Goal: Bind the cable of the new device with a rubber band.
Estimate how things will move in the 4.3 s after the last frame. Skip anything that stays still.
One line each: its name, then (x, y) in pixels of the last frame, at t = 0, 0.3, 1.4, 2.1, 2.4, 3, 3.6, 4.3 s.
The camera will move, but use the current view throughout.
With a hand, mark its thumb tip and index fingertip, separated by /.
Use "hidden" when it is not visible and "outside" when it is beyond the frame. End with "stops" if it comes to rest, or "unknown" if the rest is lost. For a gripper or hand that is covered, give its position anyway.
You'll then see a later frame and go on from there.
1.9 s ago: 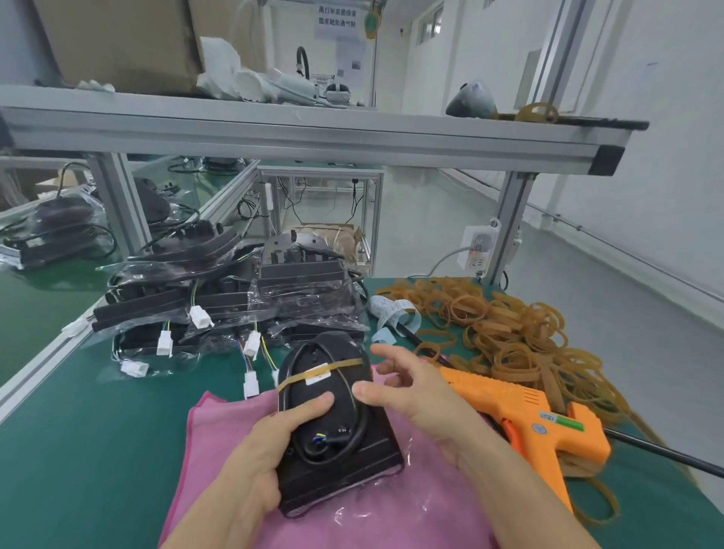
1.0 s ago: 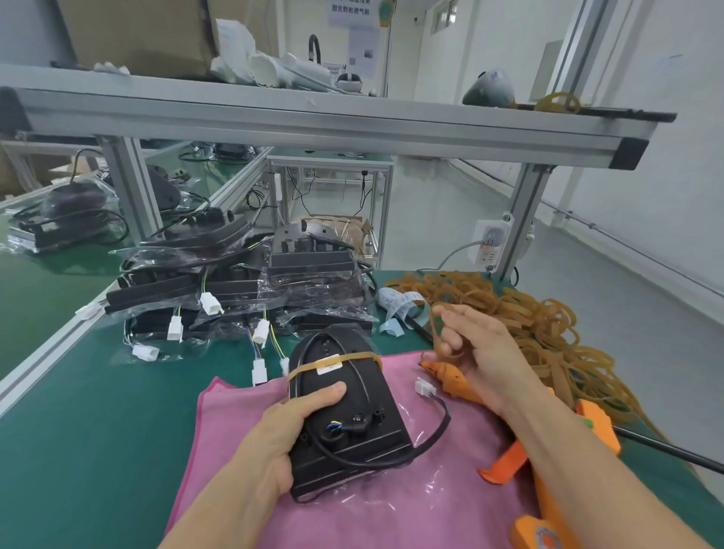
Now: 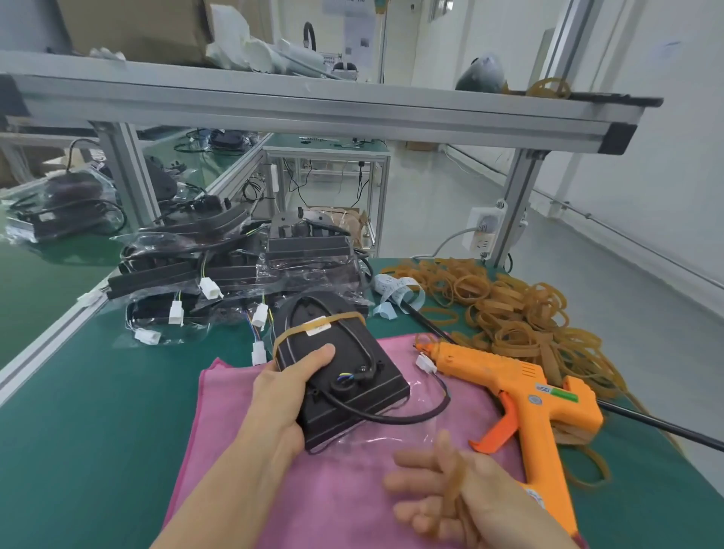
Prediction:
black device with cable and white label: (337, 368) (341, 373) (353, 364) (362, 342) (357, 345) (368, 332) (386, 305) (395, 336)
tan rubber band: (451, 489) (422, 450) (406, 385) (412, 372) (408, 380) (412, 363) (395, 348) (371, 392)
left hand: (338, 352)/(324, 349) (345, 356)/(323, 348) (363, 377)/(344, 339) (378, 408)/(352, 330) (368, 411)/(326, 329) (344, 358)/(313, 317) (392, 367)/(390, 380) (382, 422)/(342, 438)
right hand: (413, 424)/(385, 468) (398, 402)/(384, 441) (373, 381)/(366, 381) (383, 351)/(375, 375) (374, 365)/(366, 376) (380, 350)/(369, 361) (370, 341)/(381, 360) (399, 357)/(407, 364)

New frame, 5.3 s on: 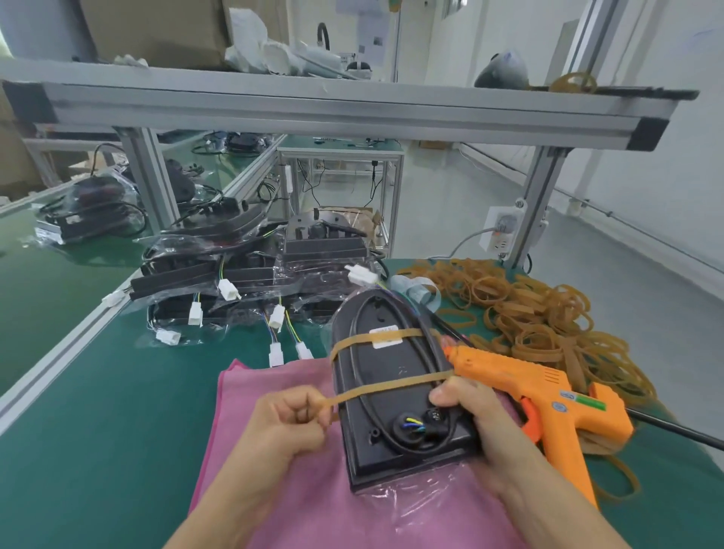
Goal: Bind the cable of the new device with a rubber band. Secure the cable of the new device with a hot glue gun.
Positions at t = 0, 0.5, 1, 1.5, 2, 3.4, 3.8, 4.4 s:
black device with cable and white label: (398, 385) (381, 363) (378, 399) (380, 397) (363, 385) (340, 355) (348, 359) (362, 352)
tan rubber band: (387, 386) (379, 363) (389, 391) (394, 396) (380, 383) (355, 355) (362, 356) (376, 355)
orange hot glue gun: (554, 402) (554, 402) (554, 402) (556, 404) (553, 383) hidden (463, 312) (522, 311)
left hand: (327, 449)/(329, 431) (286, 390)/(250, 330) (376, 399)/(373, 392) (378, 401)/(370, 393) (359, 391)/(352, 376) (339, 354)/(331, 343) (342, 354)/(336, 344) (361, 351)/(353, 339)
right hand: (432, 414)/(413, 398) (407, 385)/(393, 372) (428, 378)/(428, 401) (529, 444)/(571, 475) (550, 471)/(546, 457) unknown

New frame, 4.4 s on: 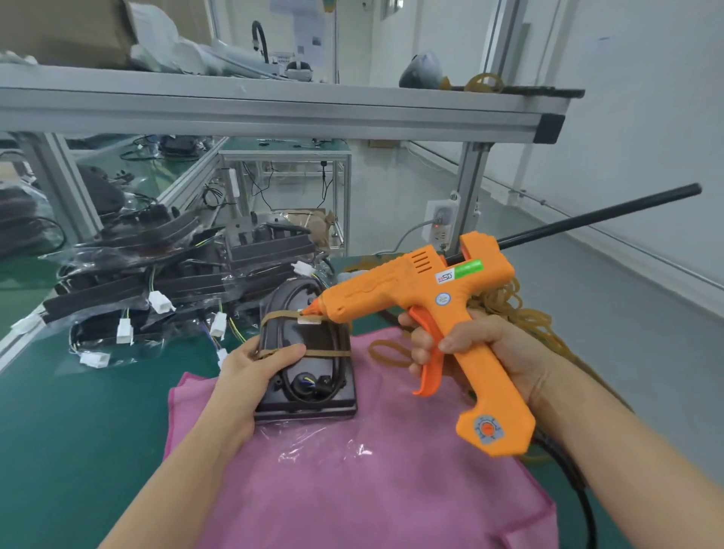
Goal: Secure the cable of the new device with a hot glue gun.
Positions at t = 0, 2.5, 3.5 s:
black device with cable and white label: (305, 351) (268, 350) (267, 355)
tan rubber band: (320, 353) (275, 351) (274, 351)
orange hot glue gun: (437, 294) (377, 331) (404, 338)
left hand: (304, 350)/(297, 340) (262, 352)/(255, 346) (262, 351)/(256, 348)
right hand: (429, 347)/(395, 333) (382, 384)/(342, 368) (429, 406)/(378, 379)

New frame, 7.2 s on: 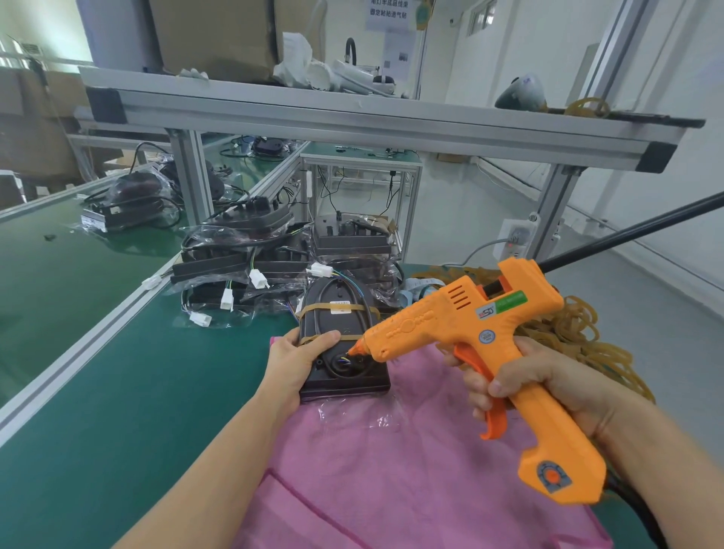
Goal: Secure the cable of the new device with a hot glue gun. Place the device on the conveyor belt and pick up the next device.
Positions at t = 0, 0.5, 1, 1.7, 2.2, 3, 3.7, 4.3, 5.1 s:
black device with cable and white label: (343, 340) (339, 338) (332, 323) (356, 310) (331, 286) outside outside outside outside
tan rubber band: (348, 337) (350, 339) (344, 328) (369, 311) (346, 284) outside outside outside outside
orange hot glue gun: hidden hidden (487, 353) (469, 357) (475, 356) stops
left hand: (340, 336)/(332, 332) (334, 339)/(327, 334) (326, 331)/(318, 321) (349, 315)/(341, 304) (329, 294)/(323, 285) (8, 352)/outside (4, 354)/outside (169, 241)/(160, 238) (226, 213)/(204, 211)

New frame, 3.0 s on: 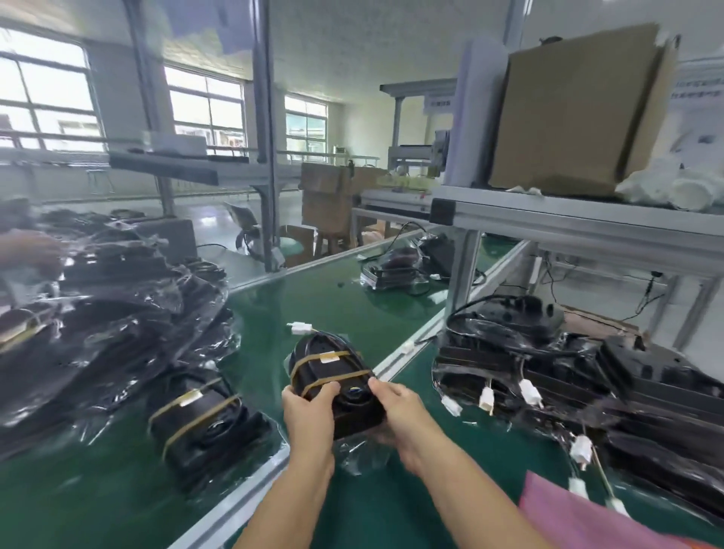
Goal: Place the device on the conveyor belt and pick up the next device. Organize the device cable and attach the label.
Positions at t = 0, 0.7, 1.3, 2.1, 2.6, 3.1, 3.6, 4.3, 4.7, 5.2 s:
black device with cable and white label: (334, 383) (287, 378) (329, 391) stops
tan rubber band: (339, 378) (318, 377) (302, 377) (302, 377) (302, 377) (302, 377) hidden hidden hidden hidden
black device with cable: (509, 323) (509, 323) (509, 323) (527, 319) (538, 328) (605, 452) outside outside outside outside
left hand: (336, 387)/(318, 384) (326, 382)/(321, 350) (460, 330)/(446, 321) (512, 314)/(487, 305) (524, 355)/(486, 341) outside/(620, 515) outside/(712, 478) (682, 529)/(650, 514) (710, 548)/(684, 530) outside
right hand: (368, 382)/(362, 388) (327, 372)/(332, 366) (485, 327)/(478, 300) (544, 356)/(541, 342) (580, 354)/(623, 361) (653, 507)/(651, 489) outside outside outside outside

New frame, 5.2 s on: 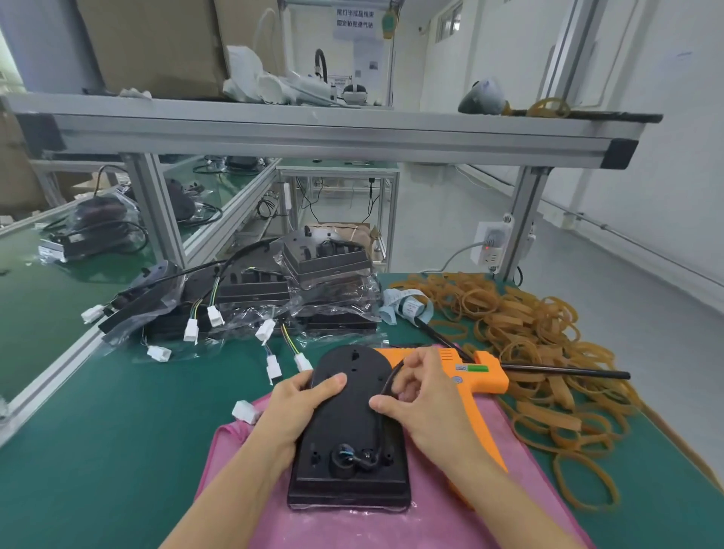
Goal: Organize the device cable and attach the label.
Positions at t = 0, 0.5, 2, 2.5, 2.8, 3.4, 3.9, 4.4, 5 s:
black device with cable: (351, 428) (354, 420) (374, 352) (374, 340) (366, 336) (372, 328) (372, 300) (350, 322) (364, 362)
left hand: (348, 380)/(345, 380) (350, 372)/(344, 367) (344, 336)/(349, 327) (355, 333)/(351, 334) (359, 336)/(353, 337) (376, 327)/(349, 326) (364, 297)/(359, 306) (342, 329)/(339, 330) (355, 394)/(351, 356)
right hand: (367, 403)/(399, 371) (366, 379)/(377, 339) (399, 322)/(416, 302) (398, 314)/(403, 297) (391, 306)/(392, 292) (313, 508)/(287, 519) (384, 394)/(365, 394) (410, 349)/(410, 347) (382, 305)/(382, 299)

